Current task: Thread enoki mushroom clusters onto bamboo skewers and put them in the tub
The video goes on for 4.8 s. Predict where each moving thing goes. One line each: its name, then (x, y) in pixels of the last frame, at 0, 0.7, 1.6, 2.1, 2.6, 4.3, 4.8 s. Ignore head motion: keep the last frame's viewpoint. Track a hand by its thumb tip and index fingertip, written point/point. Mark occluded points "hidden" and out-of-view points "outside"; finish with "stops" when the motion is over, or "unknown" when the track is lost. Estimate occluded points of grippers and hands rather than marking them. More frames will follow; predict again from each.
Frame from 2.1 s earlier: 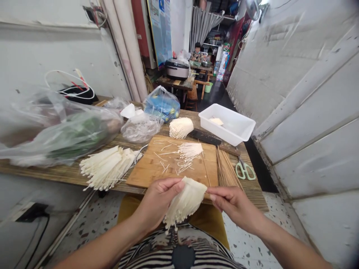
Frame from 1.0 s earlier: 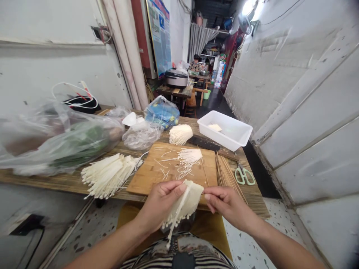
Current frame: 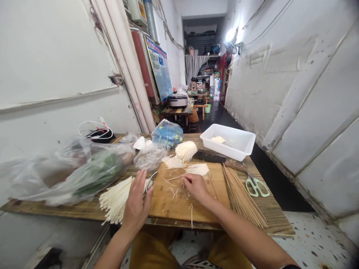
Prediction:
enoki cluster on a bamboo skewer: (173, 162) (170, 179) stops
left hand: (152, 188)/(147, 171) (169, 204)/(168, 186) (167, 206)/(168, 187) (168, 205)/(168, 188) (155, 231)/(153, 213) unknown
right hand: (183, 178)/(181, 184) (191, 198)/(186, 198) (188, 197)/(186, 201) (185, 195)/(184, 200) (183, 198)/(185, 198) (182, 198)/(183, 195) (183, 199)/(185, 202)

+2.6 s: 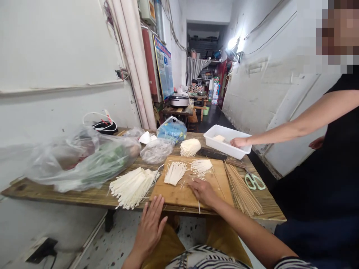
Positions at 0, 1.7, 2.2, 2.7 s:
enoki cluster on a bamboo skewer: (176, 173) (176, 173) (176, 173) (184, 157)
right hand: (190, 188)/(192, 188) (189, 189)/(189, 186) (189, 190)/(191, 192) (201, 165)/(201, 163)

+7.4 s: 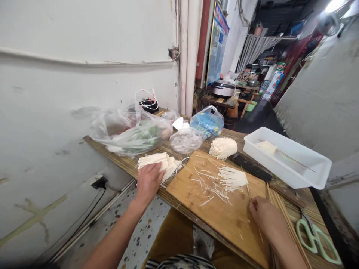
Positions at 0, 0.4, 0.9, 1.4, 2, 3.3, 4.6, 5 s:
wide enoki cluster: hidden hidden hidden (161, 155) (155, 154) hidden (232, 216) (232, 217)
thin enoki cluster: hidden hidden hidden (160, 175) (165, 176) (196, 181) stops
left hand: (164, 170)/(163, 164) (162, 159)/(161, 154) (164, 156)/(166, 151) (162, 158)/(169, 148) (157, 157)/(161, 155) unknown
right hand: (254, 203)/(254, 208) (255, 202)/(256, 208) (176, 176)/(175, 166) (166, 169)/(164, 165) (175, 166)/(181, 167) (283, 225)/(284, 225) (317, 267)/(286, 238) outside/(289, 245)

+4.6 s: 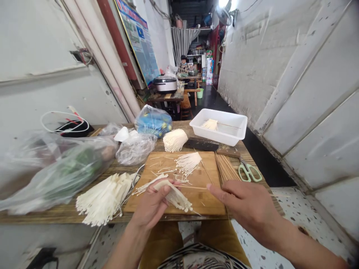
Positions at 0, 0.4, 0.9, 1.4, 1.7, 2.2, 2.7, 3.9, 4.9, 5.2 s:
wide enoki cluster: (177, 196) (177, 196) (176, 198) (176, 199) (176, 199) (175, 201) (176, 204) (177, 205) (181, 205) (180, 206)
bamboo skewer: (203, 188) (205, 191) (205, 193) (205, 194) (205, 194) (207, 194) (208, 194) (207, 192) stops
left hand: (170, 186)/(171, 181) (168, 188)/(168, 182) (170, 190)/(169, 184) (169, 192)/(169, 186) (171, 192)/(171, 186) (175, 194)/(175, 189) (181, 194)/(183, 188) (182, 193)/(187, 193) stops
right hand: (224, 195)/(209, 187) (227, 202)/(211, 191) (226, 204)/(210, 193) (227, 206)/(211, 194) (226, 206)/(211, 194) (230, 204)/(212, 194) (228, 202)/(212, 192) (226, 197)/(210, 192) (226, 189)/(209, 190) (223, 189)/(205, 190)

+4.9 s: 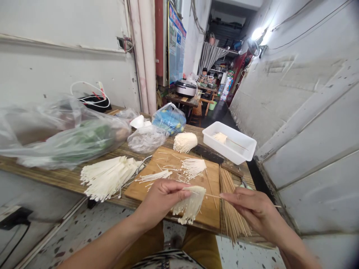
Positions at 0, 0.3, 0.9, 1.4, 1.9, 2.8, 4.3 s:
wide enoki cluster: (190, 203) (190, 204) (194, 224) (183, 246) (182, 260) (183, 264) outside
bamboo skewer: (218, 197) (217, 197) (212, 221) hidden hidden (262, 267) (263, 268)
left hand: (192, 192)/(195, 190) (194, 194)/(197, 191) (185, 225)/(203, 224) (176, 258)/(193, 256) outside/(192, 263) outside outside
right hand: (235, 201)/(219, 197) (233, 200)/(216, 196) (225, 236)/(209, 219) outside/(193, 259) outside outside outside

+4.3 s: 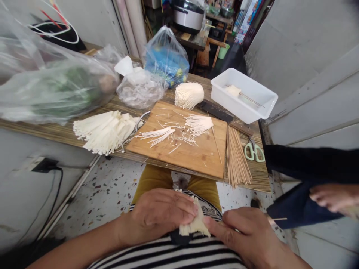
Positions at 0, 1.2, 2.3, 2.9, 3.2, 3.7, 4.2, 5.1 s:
wide enoki cluster: (195, 219) (196, 180) (221, 163) (219, 162) (218, 163) (211, 153) (213, 154) (216, 156)
thin enoki cluster: (158, 135) (158, 135) (167, 131) (168, 132) (172, 132) (175, 138) (181, 144) (182, 146)
bamboo skewer: (277, 219) (216, 180) hidden hidden hidden (200, 143) (201, 140) (203, 142)
left hand: (188, 230)/(206, 224) (206, 174)/(205, 180) (168, 129)/(168, 127) (170, 128)/(167, 129) (174, 133)/(170, 134) (184, 130)/(182, 131) (187, 134)/(186, 130) (189, 135)/(188, 134)
right hand: (220, 234)/(202, 215) (219, 188)/(208, 180) (238, 176)/(231, 164) (234, 175)/(229, 161) (233, 173)/(226, 161) (227, 160)/(214, 149) (230, 159)/(217, 144) (231, 159)/(216, 149)

